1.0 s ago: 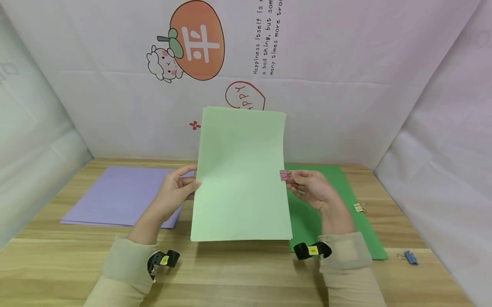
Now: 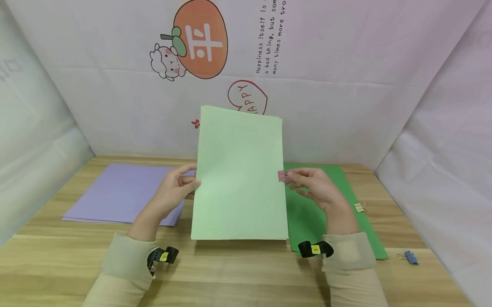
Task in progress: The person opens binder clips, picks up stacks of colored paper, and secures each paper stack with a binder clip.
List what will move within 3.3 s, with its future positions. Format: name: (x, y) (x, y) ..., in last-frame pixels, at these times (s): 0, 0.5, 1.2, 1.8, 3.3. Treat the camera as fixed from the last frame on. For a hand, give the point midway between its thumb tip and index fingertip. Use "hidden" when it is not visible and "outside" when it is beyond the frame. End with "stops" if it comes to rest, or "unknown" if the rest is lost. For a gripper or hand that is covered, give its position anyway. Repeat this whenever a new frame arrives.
light green paper stack: (240, 176) (239, 187) (241, 202) (241, 210) (242, 208)
pink binder clip: (284, 177) (280, 185) (276, 195) (276, 201) (277, 202)
left hand: (206, 174) (207, 182) (211, 192) (212, 198) (191, 187)
right hand: (291, 175) (287, 185) (283, 193) (281, 200) (312, 187)

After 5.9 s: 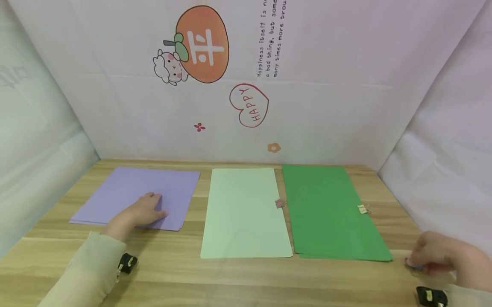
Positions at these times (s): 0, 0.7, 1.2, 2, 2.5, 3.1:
purple paper stack: (137, 197) (140, 199) (147, 199) (152, 200) stops
blue binder clip: hidden hidden hidden (387, 220) (384, 201) (362, 192)
left hand: (167, 204) (169, 206) (168, 210) (168, 215) (150, 200) (152, 202)

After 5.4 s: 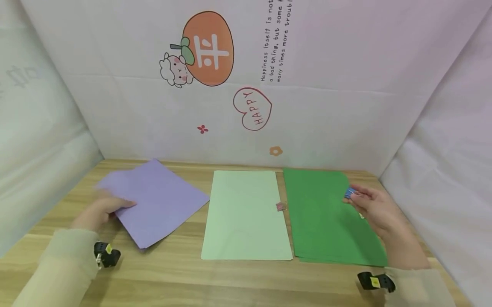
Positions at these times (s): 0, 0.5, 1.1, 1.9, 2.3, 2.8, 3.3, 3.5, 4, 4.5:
purple paper stack: (151, 200) (155, 199) (159, 197) (140, 181) (157, 178) (189, 181) (209, 179) (215, 178) (231, 177) (239, 177)
blue binder clip: (350, 194) (355, 191) (353, 189) (340, 184) (338, 180) (327, 170) (311, 165) (305, 164) (296, 165) (295, 168)
right hand: (355, 188) (356, 190) (358, 186) (349, 188) (349, 183) (338, 172) (320, 165) (314, 163) (304, 165) (305, 166)

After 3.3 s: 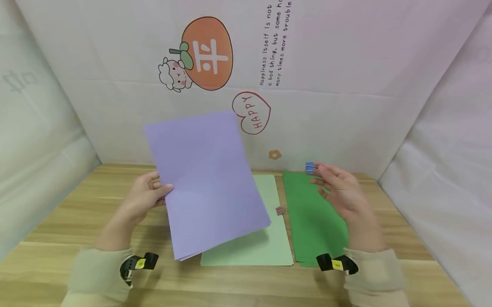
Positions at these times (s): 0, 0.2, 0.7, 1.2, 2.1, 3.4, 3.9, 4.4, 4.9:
purple paper stack: (208, 183) (214, 182) (231, 181) (238, 180) (241, 184) (241, 183) (235, 182) (216, 184) (198, 186)
blue binder clip: (311, 168) (305, 167) (296, 169) (294, 171) (293, 172) (285, 176) (278, 177) (261, 179) (243, 181)
left hand: (178, 180) (184, 178) (200, 177) (207, 174) (209, 177) (210, 178) (204, 176) (185, 177) (167, 176)
right hand: (320, 168) (314, 166) (304, 168) (304, 170) (304, 171) (296, 175) (289, 174) (272, 179) (252, 182)

